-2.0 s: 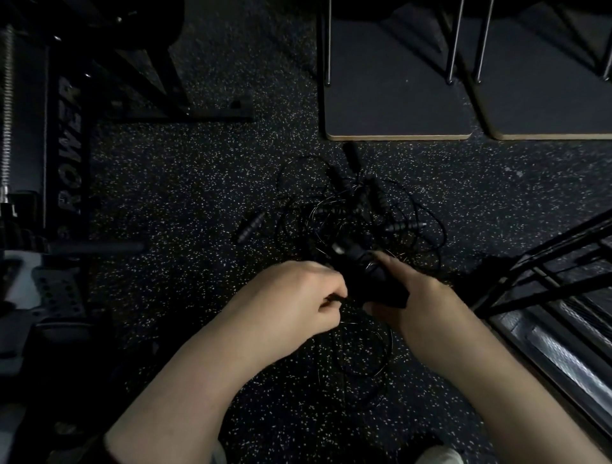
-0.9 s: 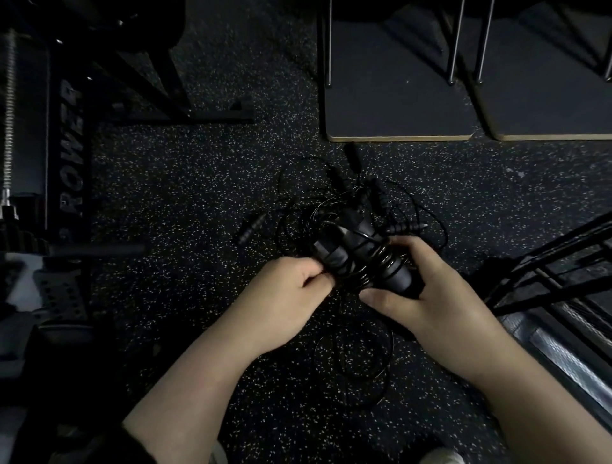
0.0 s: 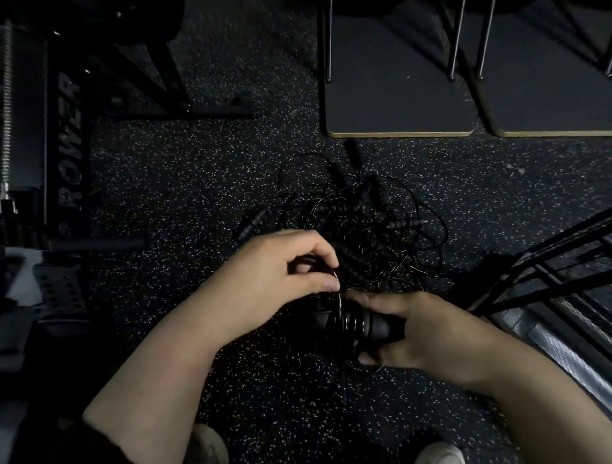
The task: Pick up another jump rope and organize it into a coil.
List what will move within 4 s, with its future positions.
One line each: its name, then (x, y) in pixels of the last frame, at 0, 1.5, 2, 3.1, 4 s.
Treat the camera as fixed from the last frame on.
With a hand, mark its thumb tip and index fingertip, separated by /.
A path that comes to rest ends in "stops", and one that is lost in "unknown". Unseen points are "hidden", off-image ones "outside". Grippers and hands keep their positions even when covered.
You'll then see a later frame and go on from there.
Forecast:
black jump rope with foam handles: (352, 326) (365, 306) (342, 317) (371, 252) (360, 272)
left hand: (342, 284)/(339, 269) (360, 314)/(352, 298) (336, 294)/(335, 281) (346, 242)/(347, 263) (357, 251)/(360, 265)
right hand: (357, 364)/(330, 307) (366, 324)/(357, 292) (373, 347)/(371, 306) (394, 238)/(356, 259) (358, 282)/(338, 287)

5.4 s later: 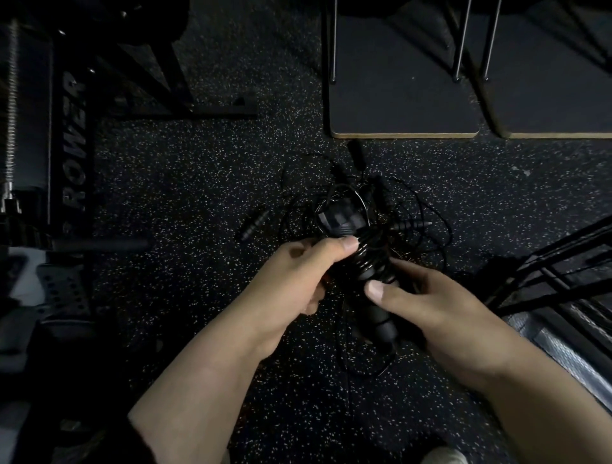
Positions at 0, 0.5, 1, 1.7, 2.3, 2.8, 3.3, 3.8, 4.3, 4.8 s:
black jump rope with foam handles: (365, 268) (377, 242) (362, 255) (380, 255) (375, 265) (386, 255) (377, 300) (331, 347) (372, 270) (388, 260)
left hand: (356, 237)/(361, 265) (350, 241)/(327, 284) (350, 234)/(356, 252) (341, 257)/(344, 293) (345, 236)/(348, 254) (335, 271)/(352, 257) (361, 277)/(367, 282) (345, 279)/(342, 274) (308, 208)/(329, 231) (316, 216)/(345, 212)
right hand: (357, 289)/(354, 270) (366, 277)/(381, 236) (380, 262)/(376, 223) (354, 285)/(386, 235) (369, 270)/(350, 255) (375, 282)/(391, 213) (351, 330)/(352, 249) (357, 405)/(320, 318) (391, 295)/(350, 271) (425, 255)/(357, 250)

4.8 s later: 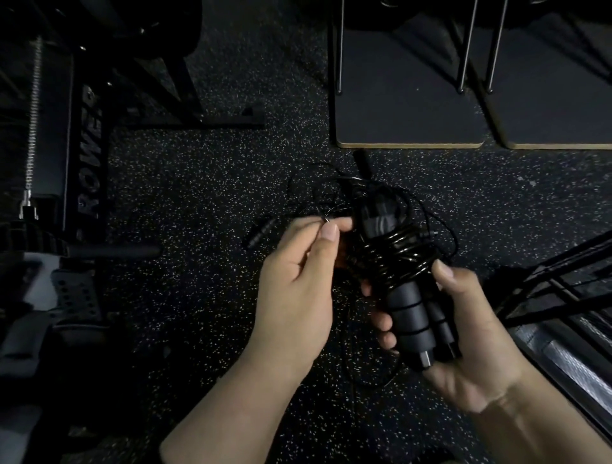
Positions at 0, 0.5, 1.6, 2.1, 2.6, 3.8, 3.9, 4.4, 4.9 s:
black jump rope with foam handles: (400, 270) (387, 308) (377, 280) (377, 291) (370, 291) (385, 281) (384, 281) (394, 303) (391, 297)
left hand: (329, 226)/(357, 223) (254, 211)/(257, 239) (340, 227)/(341, 199) (355, 241)/(350, 199) (342, 233)/(332, 203) (336, 241)/(342, 205) (331, 241)/(340, 207) (351, 255)/(364, 228) (365, 265)/(382, 212)
right hand: (437, 266)/(368, 260) (399, 284)/(334, 286) (406, 262)/(364, 242) unknown

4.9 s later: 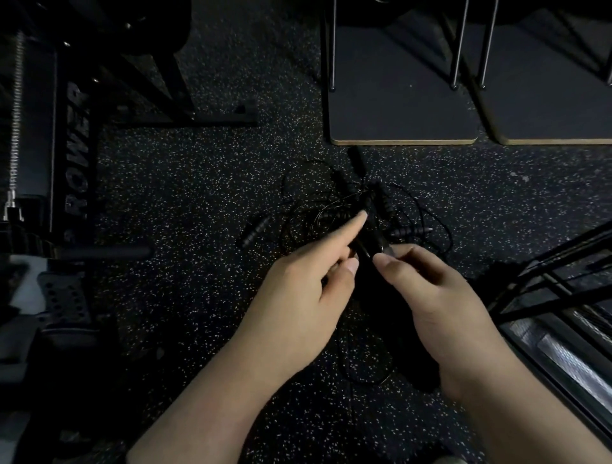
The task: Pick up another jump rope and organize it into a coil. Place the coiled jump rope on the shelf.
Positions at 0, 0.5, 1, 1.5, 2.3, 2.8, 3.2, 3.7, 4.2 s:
black jump rope with foam handles: (384, 295) (373, 290) (374, 293) (374, 279) (391, 267) outside hidden outside outside
left hand: (357, 262)/(373, 209) (350, 257)/(356, 260) (352, 277)/(357, 280) (337, 232)/(341, 232) (409, 260)/(387, 233) unknown
right hand: (373, 255)/(372, 266) (344, 304)/(351, 264) (342, 312)/(348, 265) (341, 293)/(364, 234) (375, 298)/(399, 246) outside unknown

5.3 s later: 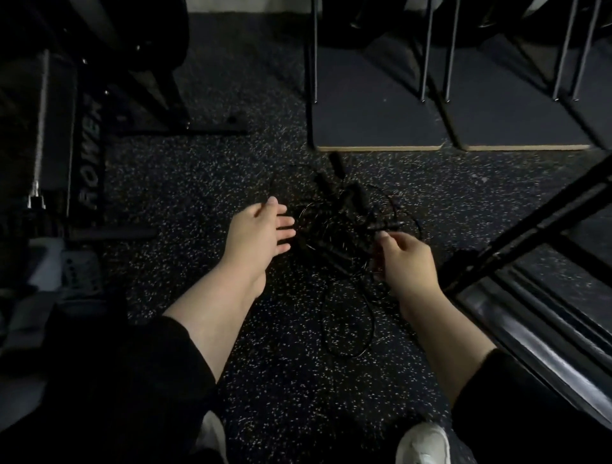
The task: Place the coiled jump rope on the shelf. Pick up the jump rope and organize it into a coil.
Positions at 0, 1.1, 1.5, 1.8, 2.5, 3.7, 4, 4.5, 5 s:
black jump rope with foam handles: hidden (307, 248) (300, 249) (294, 256) (299, 256) (298, 227) (287, 189) (285, 211) (307, 234)
left hand: (268, 200)/(286, 208) (248, 235)/(252, 234) (251, 235)/(255, 234) (260, 238)/(261, 239) (279, 251)/(273, 243) (287, 219)/(290, 223) (253, 168)/(262, 180) (281, 183)/(295, 197) (303, 201)/(297, 201)
right hand: (382, 231)/(373, 240) (303, 268)/(303, 253) (295, 258)/(295, 253) (292, 263)/(289, 250) (312, 274)/(317, 249) (297, 227)/(295, 227) (305, 174)/(310, 182) (282, 199)/(267, 200) (307, 230)/(297, 221)

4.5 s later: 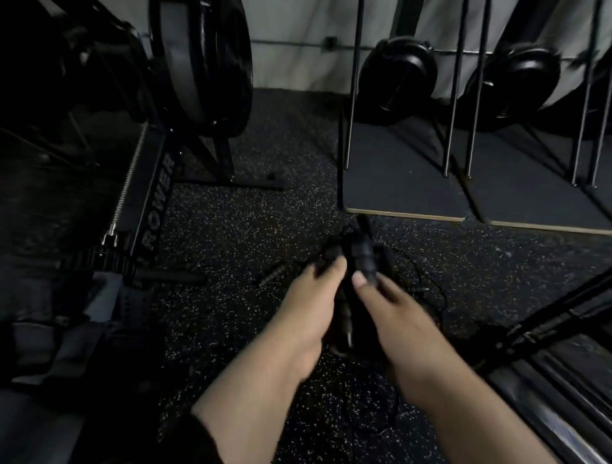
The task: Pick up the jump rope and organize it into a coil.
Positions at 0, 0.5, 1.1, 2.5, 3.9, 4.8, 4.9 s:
black jump rope with foam handles: (352, 282) (366, 302) (358, 306) (380, 330) (391, 288) (368, 307) (377, 292)
left hand: (349, 258)/(357, 269) (365, 274)/(354, 270) (354, 286)/(357, 290) (373, 324)/(354, 331) (373, 309)/(372, 307) (351, 304)/(369, 311) (350, 306)/(357, 320)
right hand: (353, 273)/(339, 272) (369, 301)/(358, 290) (350, 311)/(343, 301) (379, 354)/(374, 339) (387, 311)/(385, 276) (368, 343)/(374, 310) (378, 321)/(387, 300)

